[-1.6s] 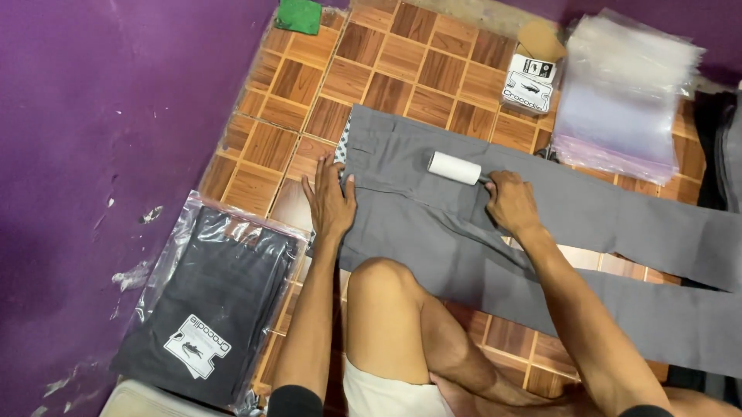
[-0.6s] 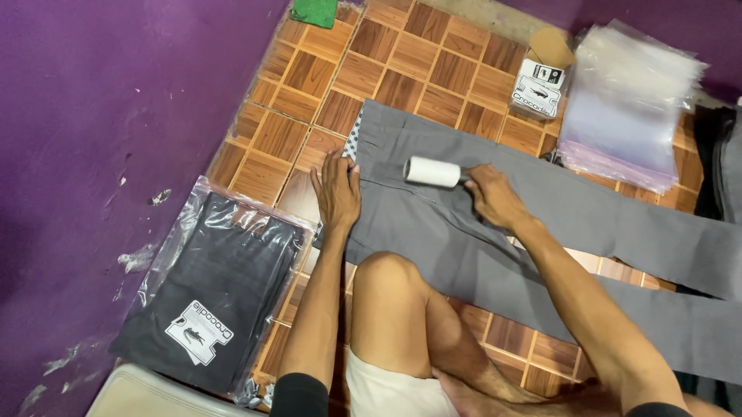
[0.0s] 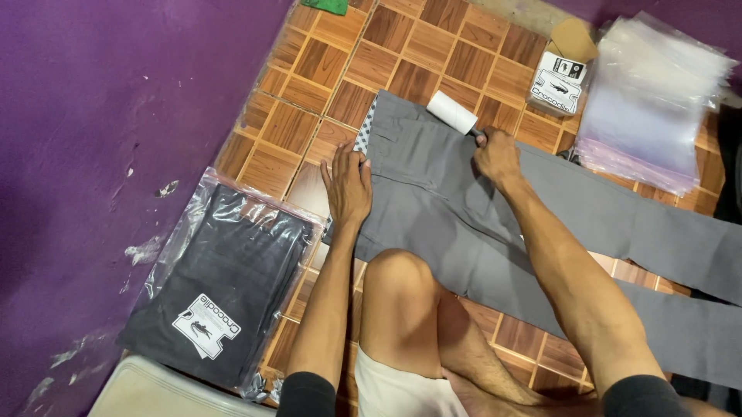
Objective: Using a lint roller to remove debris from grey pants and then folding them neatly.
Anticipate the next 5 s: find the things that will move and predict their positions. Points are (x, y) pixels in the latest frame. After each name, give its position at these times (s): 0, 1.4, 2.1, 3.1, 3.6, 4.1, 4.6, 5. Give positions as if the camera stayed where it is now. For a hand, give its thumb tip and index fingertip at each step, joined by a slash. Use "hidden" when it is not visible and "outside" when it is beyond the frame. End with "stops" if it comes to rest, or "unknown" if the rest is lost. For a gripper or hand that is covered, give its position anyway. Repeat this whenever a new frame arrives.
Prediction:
white lint roller with grey handle: (459, 118) (440, 93) (394, 229) (510, 236) (498, 246) (492, 304) (602, 224) (544, 76)
left hand: (369, 163)/(364, 163) (364, 157)/(361, 156) (371, 165)/(366, 145) (458, 209)/(464, 198) (467, 209)/(469, 204) (473, 207)/(472, 204) (468, 188)/(467, 167) (465, 187)/(462, 169)
right hand: (481, 138)/(480, 140) (455, 125)/(453, 130) (426, 255)/(425, 254) (549, 267)/(538, 265) (544, 277)/(534, 269) (544, 332)/(529, 319) (619, 278)/(630, 251) (572, 41)/(583, 40)

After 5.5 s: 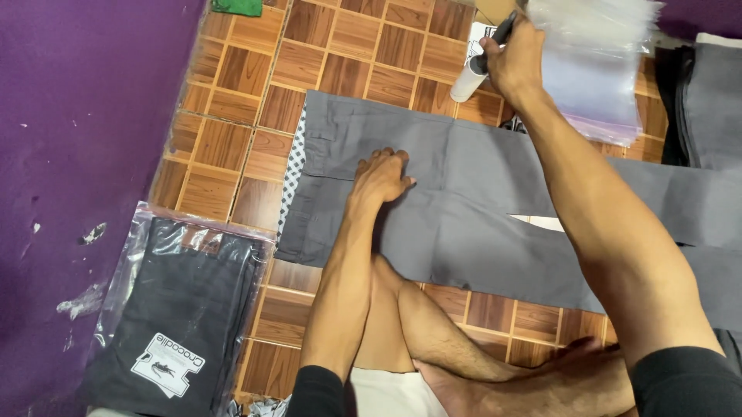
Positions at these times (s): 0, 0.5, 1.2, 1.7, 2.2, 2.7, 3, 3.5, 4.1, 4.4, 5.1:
grey pants: (516, 206) (516, 206) (506, 239) (540, 235) (497, 261) (481, 234) (424, 206) (414, 211) (398, 203) stops
left hand: (409, 182)/(401, 165) (317, 170)/(268, 163) (323, 155)/(338, 105) (265, 210)/(274, 199) (304, 194)/(268, 187) (263, 158)/(245, 170) (175, 130)/(151, 142) (340, 159)/(358, 133) (329, 136)/(344, 118) (330, 145)/(331, 136) (338, 129)/(340, 118)
right hand: (488, 40)/(501, 37) (586, 232)/(576, 200) outside outside outside (720, 264)/(707, 269) (676, 230)/(698, 246) (625, 233)/(636, 230) (632, 232)/(635, 230) (644, 225)/(654, 219) (646, 198)/(657, 198)

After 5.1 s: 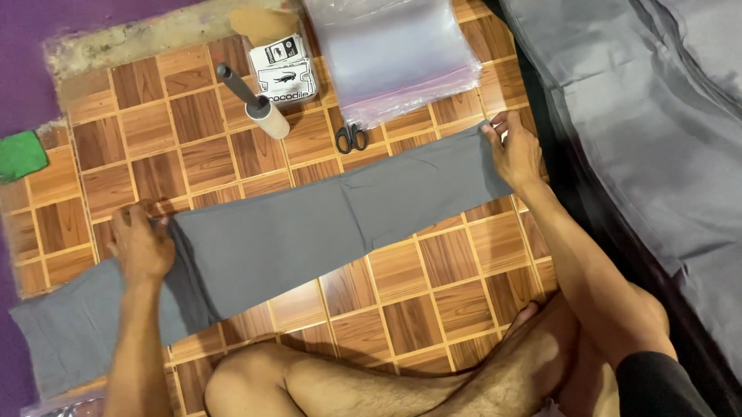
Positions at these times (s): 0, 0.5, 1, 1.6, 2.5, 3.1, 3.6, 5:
white lint roller with grey handle: (260, 109) (260, 109) (260, 109) (320, 135) (399, 228) (522, 178) (403, 187) (560, 67)
grey pants: (290, 237) (265, 243) (265, 243) (265, 243) (265, 243) (265, 243) (265, 243) (306, 227)
left hand: (160, 216)/(156, 206) (382, 238)/(356, 188) (377, 230)/(352, 181) (376, 249)/(342, 178) (332, 190)/(330, 180) (345, 193)/(349, 180) (378, 223)/(347, 168) (394, 214)/(376, 179)
right hand: (489, 126)/(500, 119) (442, 174)/(450, 140) (292, 145)/(250, 133) (356, 182)/(374, 174) (406, 272)/(415, 280) (510, 225)/(519, 238) (411, 230)/(425, 237) (515, 143)/(543, 132)

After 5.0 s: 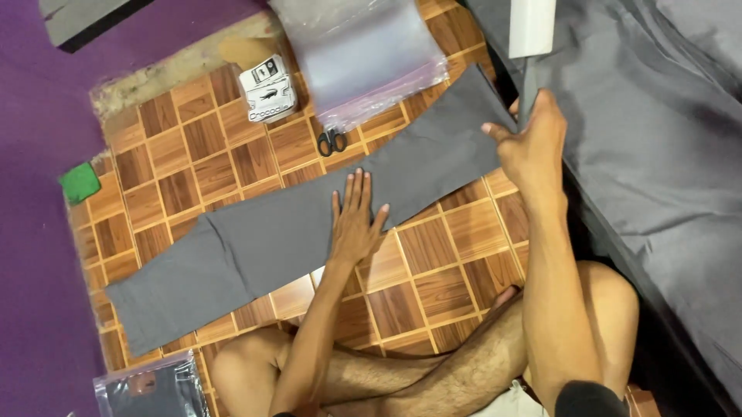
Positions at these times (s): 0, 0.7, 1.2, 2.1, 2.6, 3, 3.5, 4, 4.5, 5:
white lint roller with grey handle: (531, 42) (608, 38) (368, 233) (479, 192) (521, 171) (381, 212) (365, 214) (508, 133) (354, 191) (362, 183)
grey pants: (307, 224) (411, 187) (385, 196) stops
left hand: (388, 207)/(370, 174) (396, 214)/(388, 178) (332, 260)/(312, 213) (335, 273)/(314, 214) (334, 261)/(315, 216) (331, 266)/(301, 202) (332, 266)/(297, 200) (331, 263)/(295, 197) (318, 227)/(290, 190) (324, 235)/(289, 186)
right hand: (494, 126)/(519, 112) (602, 75)/(617, 85) (380, 281)/(388, 276) (481, 232)/(496, 231) (520, 215)/(532, 220) (389, 260)/(406, 257) (370, 255)/(384, 252) (506, 180)/(531, 168) (362, 236)/(382, 228) (366, 223)/(378, 213)

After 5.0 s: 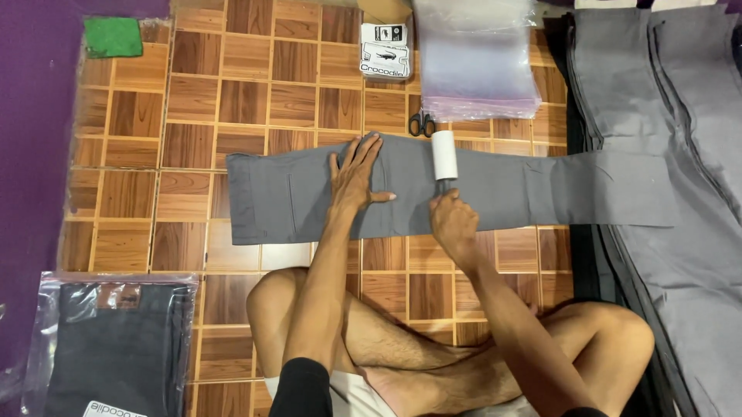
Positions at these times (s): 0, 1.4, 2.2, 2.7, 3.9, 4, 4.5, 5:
white lint roller with grey handle: (445, 166) (403, 206) (541, 192) (502, 190) (377, 74) stops
grey pants: (452, 190) (452, 190) (452, 190) (452, 190) (452, 190) (452, 190) (429, 174) (397, 182)
left hand: (392, 197)/(380, 141) (391, 218)/(381, 165) (398, 218)/(385, 163) (393, 216)/(394, 167) (382, 214)/(385, 180) (384, 215)/(387, 181) (415, 205)/(413, 168) (430, 180)/(432, 170)
right hand: (440, 199)/(453, 194) (405, 247)/(415, 245) (539, 226)/(553, 224) (519, 226)/(530, 212) (516, 120)/(530, 103) (598, 147)/(614, 130) (629, 185)/(646, 183) (550, 155)/(559, 147)

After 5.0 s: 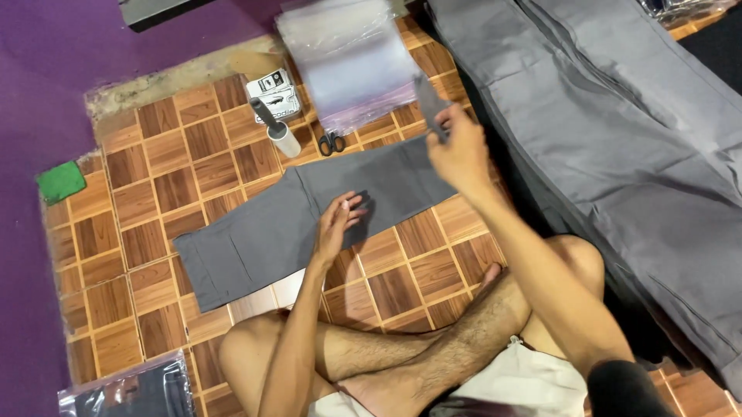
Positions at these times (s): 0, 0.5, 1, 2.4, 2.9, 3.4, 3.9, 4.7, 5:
white lint roller with grey handle: (277, 131) (277, 131) (277, 131) (277, 131) (325, 164) (323, 214) (301, 220) (366, 169) (344, 222)
grey pants: (330, 214) (327, 214) (323, 217) (393, 188) (400, 188) (395, 191) (397, 192) (396, 191) (394, 185)
left hand: (345, 203)/(352, 192) (328, 213)/(311, 204) (320, 219)/(304, 191) (218, 241)/(204, 223) (237, 235)/(232, 232) (231, 243)/(231, 236) (230, 245)/(232, 238) (219, 240)/(208, 238) (235, 254)/(231, 253)
right hand: (430, 138)/(436, 127) (372, 257)/(364, 229) (429, 193)/(446, 169) (236, 121)/(225, 92) (335, 212)/(342, 206) (324, 262)/(334, 260) (319, 258)/(324, 253) (363, 217)/(368, 213) (340, 271)/(349, 269)

